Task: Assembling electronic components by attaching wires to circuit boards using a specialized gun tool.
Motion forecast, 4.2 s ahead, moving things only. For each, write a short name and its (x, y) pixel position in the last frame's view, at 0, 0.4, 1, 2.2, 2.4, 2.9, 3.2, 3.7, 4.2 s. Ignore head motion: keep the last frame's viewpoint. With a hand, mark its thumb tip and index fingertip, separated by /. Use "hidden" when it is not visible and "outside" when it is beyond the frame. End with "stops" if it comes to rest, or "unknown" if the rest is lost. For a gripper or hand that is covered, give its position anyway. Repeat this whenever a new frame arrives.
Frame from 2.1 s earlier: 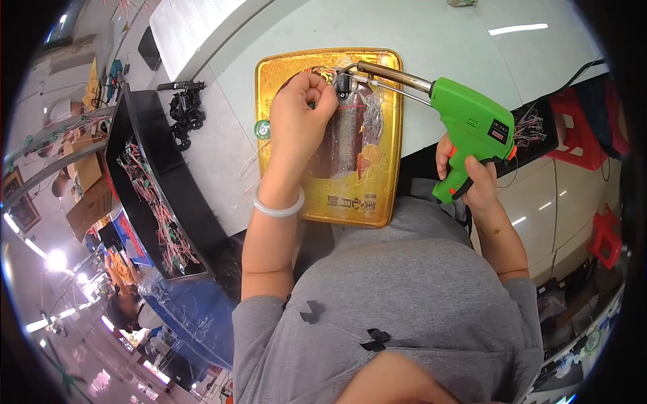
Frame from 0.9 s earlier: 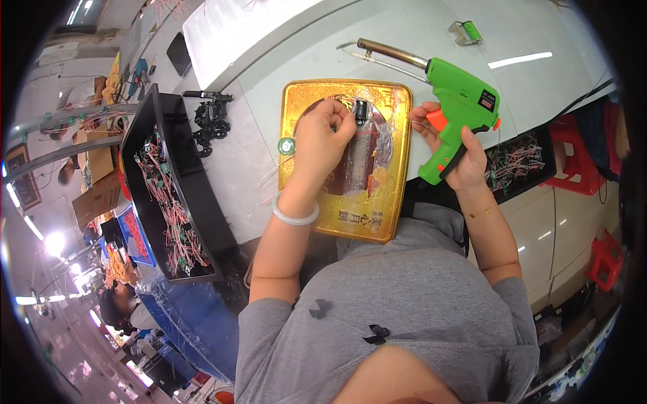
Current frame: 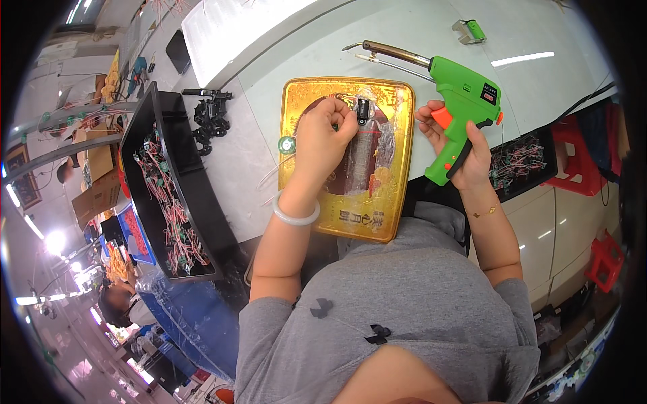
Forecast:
green soldering gun: (460, 95) (460, 94) (463, 67) (502, 161) (501, 164) (489, 163) stops
green circuit board with pink wires and socket: (289, 144) (288, 144) (285, 144) (334, 106) (336, 108) stops
right hand: (473, 119)/(434, 102) (473, 119)/(433, 103) (472, 96)/(430, 71) (498, 201)/(476, 161) (502, 205)/(475, 166) (495, 200)/(471, 174) (492, 196)/(469, 179) (486, 196)/(468, 180) (483, 199)/(468, 186)

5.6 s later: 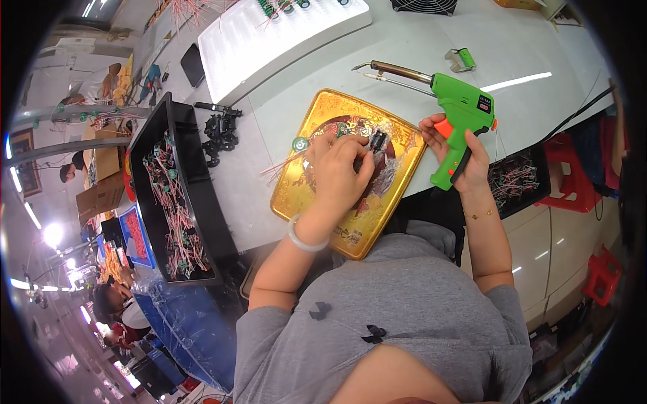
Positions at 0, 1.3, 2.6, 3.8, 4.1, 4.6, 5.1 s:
green soldering gun: (459, 105) (460, 99) (492, 158) (469, 147) (438, 117) (439, 107) (441, 112)
gold tin lid: (349, 172) (349, 172) (349, 172) (349, 172) (343, 162) (330, 151) (330, 151)
green circuit board with pink wires and socket: (340, 132) (281, 141) hidden hidden hidden hidden hidden
black square fan: (425, 4) (425, 4) outside (402, 37) stops
left hand: (368, 157)/(363, 157) (239, 128)/(250, 129) outside (307, 233)/(284, 190) (321, 232)/(289, 191) (236, 136)/(228, 125) (264, 160)/(252, 157)
right hand: (470, 130)/(437, 115) (473, 123)/(442, 111) (491, 188)/(470, 164) (477, 183)/(448, 157) (454, 151)/(421, 134) (455, 138)/(423, 125) (455, 143)/(423, 128)

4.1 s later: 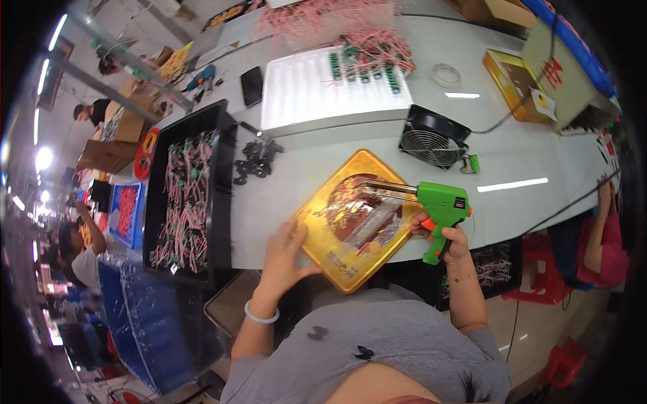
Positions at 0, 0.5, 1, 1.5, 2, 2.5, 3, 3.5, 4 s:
green soldering gun: (440, 204) (443, 197) (443, 201) (426, 216) (446, 202) (457, 194) (459, 214) (458, 213) (459, 206)
gold tin lid: (358, 219) (355, 207) stops
small black socket: hidden hidden (287, 188) (317, 220) (328, 232) (318, 229) stops
small black socket: hidden hidden hidden hidden hidden hidden hidden (305, 193) (337, 225)
left hand: (317, 271)/(303, 229) (273, 166)/(271, 154) (290, 196)/(283, 189) (316, 226)/(312, 217) (334, 241)/(325, 230) (338, 255)/(310, 221) (272, 187)/(277, 174) (305, 199)/(301, 190) (337, 231)/(333, 220)
right hand: (446, 231)/(423, 214) (449, 222)/(426, 208) (448, 226)/(426, 209) (428, 242)/(406, 216) (446, 230)/(424, 213) (452, 225)/(442, 190) (457, 244)/(448, 205) (455, 242)/(439, 216) (458, 236)/(440, 215)

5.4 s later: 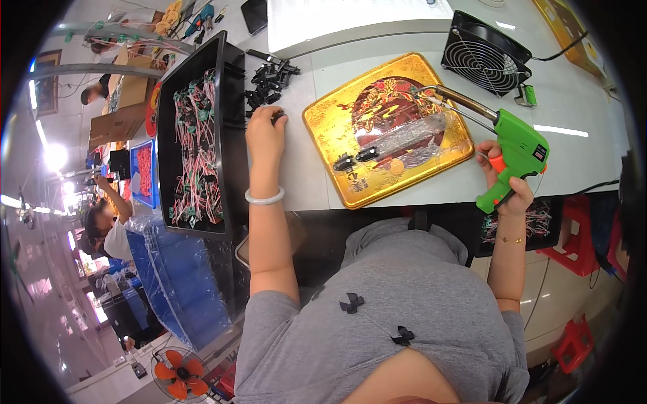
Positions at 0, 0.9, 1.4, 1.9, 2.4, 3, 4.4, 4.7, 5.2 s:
small black socket: (277, 115) (390, 143) stops
small black socket: hidden hidden (255, 109) (309, 121) (411, 132) stops
small black socket: hidden hidden (266, 116) (266, 116) (266, 116) (257, 111) (428, 135) (434, 122) (433, 123)
left hand: (286, 119)/(279, 111) (386, 148)/(385, 129) (269, 129)/(259, 114) (315, 134)/(309, 123) (405, 141)/(406, 131) (265, 119)/(257, 108) (421, 144)/(419, 130) (430, 130)/(427, 119) (309, 101)/(304, 89)

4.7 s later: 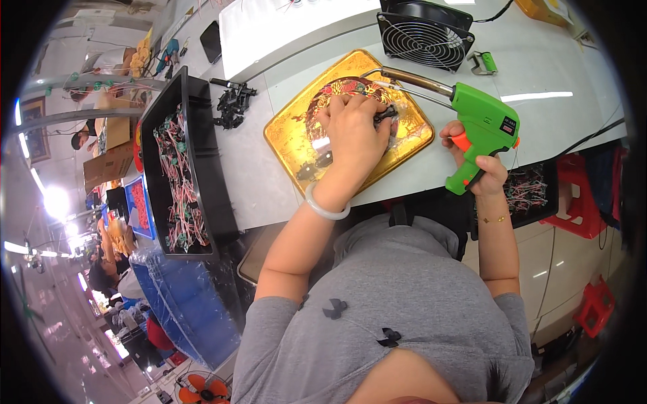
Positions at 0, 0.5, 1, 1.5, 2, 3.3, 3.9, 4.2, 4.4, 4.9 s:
green soldering gun: (481, 119) (484, 118) (484, 114) (484, 113) (485, 113) (486, 112) (482, 113) (485, 112) (483, 117) (466, 114)
small black socket: hidden hidden (240, 147) (243, 154) (324, 194) stops
small black socket: hidden hidden hidden hidden hidden (252, 174) (342, 179) (346, 176) (342, 180) (342, 180)
left hand: (386, 123)/(380, 113) (266, 120)/(260, 110) (243, 156)/(236, 150) (250, 164)/(242, 160) (325, 204)/(317, 193) (254, 178)/(245, 172) (347, 187)/(337, 166) (348, 186)/(341, 179) (309, 162)/(301, 161) (234, 106)/(229, 99)
right hand: (483, 161)/(455, 127) (486, 161)/(461, 125) (488, 158)/(460, 130) (489, 157)/(459, 128) (489, 159)/(459, 129) (491, 155)/(463, 127) (488, 158)/(459, 125) (489, 157)/(460, 124) (483, 159)/(455, 122) (463, 160)/(446, 121)

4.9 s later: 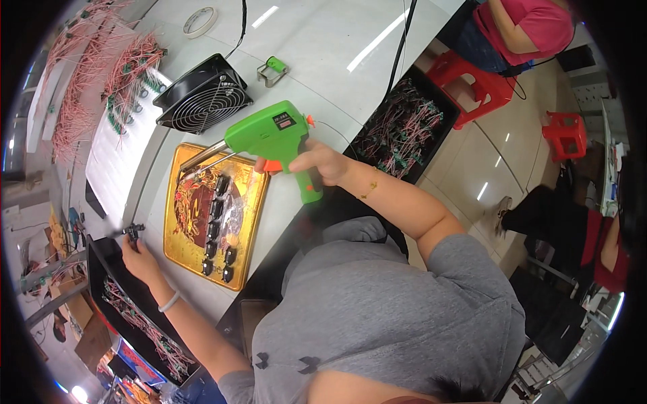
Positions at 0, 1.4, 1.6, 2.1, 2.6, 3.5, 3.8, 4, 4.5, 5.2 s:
green soldering gun: (268, 133) (281, 123) (287, 120) (284, 122) (282, 122) (281, 136) (270, 139) (270, 146) (257, 147) (260, 133)
small black socket: hidden hidden hidden (140, 230) (167, 271) (200, 239) (218, 222) (233, 209) stops
left hand: (138, 244)/(130, 241) (241, 238)/(231, 234) (223, 241)/(206, 237) (149, 231)/(141, 231) (170, 277)/(166, 276) (248, 215)/(239, 211) (216, 255)/(196, 250) (202, 280)/(195, 282) (215, 293)/(214, 291) outside
right hand: (292, 171)/(259, 153) (308, 155)/(274, 146) (314, 152)/(278, 144) (310, 152)/(276, 144) (311, 151)/(274, 149) (308, 171)/(275, 157) (293, 174)/(260, 156) (296, 177)/(262, 162) (285, 177)/(252, 163) (283, 159)/(253, 154)

